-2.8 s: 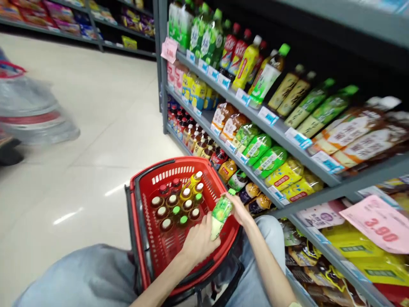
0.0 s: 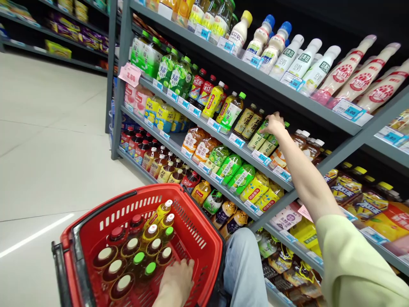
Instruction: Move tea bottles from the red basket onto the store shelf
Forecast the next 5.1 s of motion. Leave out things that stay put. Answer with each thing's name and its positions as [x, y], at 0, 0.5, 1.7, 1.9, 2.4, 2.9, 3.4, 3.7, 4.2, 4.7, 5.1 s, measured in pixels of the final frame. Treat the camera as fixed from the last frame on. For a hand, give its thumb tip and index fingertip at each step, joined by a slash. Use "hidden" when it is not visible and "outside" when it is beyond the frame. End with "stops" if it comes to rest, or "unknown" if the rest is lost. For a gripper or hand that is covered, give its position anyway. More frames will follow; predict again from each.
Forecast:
yellow-label tea bottle with white cap: [164, 258] [164, 258] [164, 258] [164, 258] [171, 268] [180, 274] [191, 264] [211, 247] [216, 255] [213, 259] [214, 250]
left hand: [188, 279]/[192, 260] [189, 281]/[194, 262] [192, 292]/[195, 284] [193, 289]/[195, 284] [188, 303]/[189, 290] [169, 288]/[167, 278] [177, 299]/[175, 258] [201, 282]/[198, 273] [207, 276]/[205, 265] [209, 269]/[204, 269] [222, 256]/[212, 254]
right hand: [257, 129]/[265, 121] [255, 126]/[264, 119] [188, 276]/[175, 272] [184, 264]/[171, 259] [175, 267]/[167, 264] [182, 279]/[176, 276] [199, 259]/[203, 251] [212, 225]/[214, 222] [216, 209]/[213, 210] [206, 213]/[205, 214] [207, 213]/[207, 215]

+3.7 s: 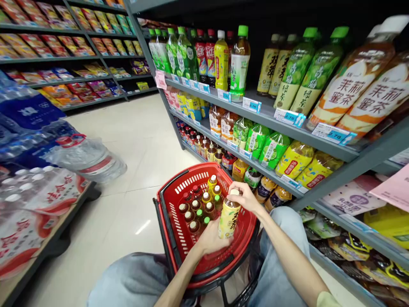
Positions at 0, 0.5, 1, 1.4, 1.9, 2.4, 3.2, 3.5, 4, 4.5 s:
yellow-label tea bottle with white cap: [229, 216] [227, 222] [226, 224] [219, 219] [210, 227] [208, 230] [209, 228] [211, 226] [214, 223] [216, 220]
left hand: [230, 238]/[229, 230] [226, 238]/[233, 227] [229, 232]/[233, 230] [240, 225]/[238, 220] [239, 231]/[237, 226] [238, 231]/[236, 228] [238, 230]/[236, 228] [240, 226]/[239, 222] [239, 225]/[242, 217] [243, 240]/[243, 213]
right hand: [226, 198]/[230, 196] [228, 185]/[226, 186] [222, 187]/[224, 188] [225, 187]/[227, 188] [221, 192]/[223, 192] [220, 193]/[223, 194] [221, 192]/[223, 193] [224, 190]/[226, 190] [228, 187]/[230, 187] [231, 183]/[235, 183]

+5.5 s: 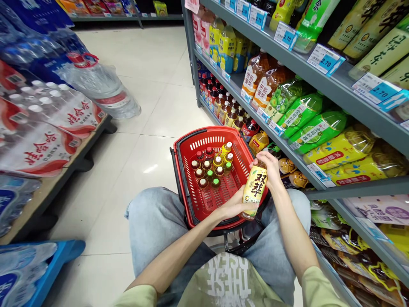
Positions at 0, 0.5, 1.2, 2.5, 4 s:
yellow-label tea bottle with white cap: [254, 188] [254, 187] [255, 188] [253, 180] [252, 181]
left hand: [261, 207]/[257, 188] [261, 208]/[256, 188] [263, 206]/[258, 187] [256, 199]/[248, 184] [256, 201]/[248, 183]

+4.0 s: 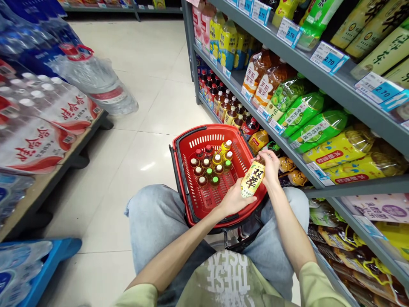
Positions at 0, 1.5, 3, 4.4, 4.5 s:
left hand: [256, 199]/[248, 181] [258, 205]/[257, 192] [260, 201]/[251, 184] stops

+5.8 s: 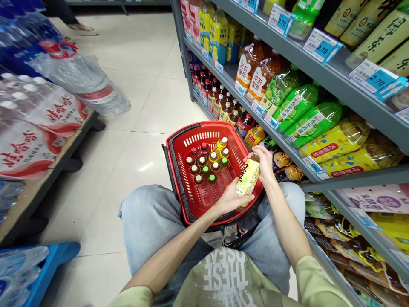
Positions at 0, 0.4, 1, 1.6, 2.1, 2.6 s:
left hand: [254, 197]/[248, 181] [247, 191]/[241, 169] [245, 191]/[253, 187] [242, 177]/[245, 178] [239, 175]/[244, 178] [238, 175]/[243, 179]
right hand: [253, 149]/[255, 149] [265, 144]/[268, 147] [261, 146]/[256, 144] [262, 141]/[263, 145] [263, 143]/[260, 143] [266, 142]/[260, 143]

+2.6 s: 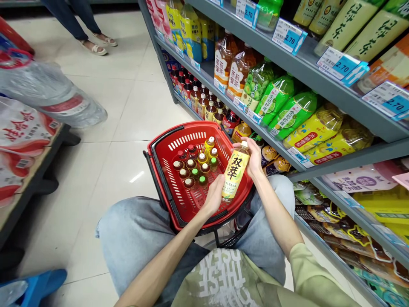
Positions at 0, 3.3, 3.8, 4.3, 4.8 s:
yellow-label tea bottle with white cap: [235, 171] outside outside outside outside
right hand: [248, 139]/[243, 140] outside outside [275, 31]/[266, 35] [232, 188]/[226, 182]

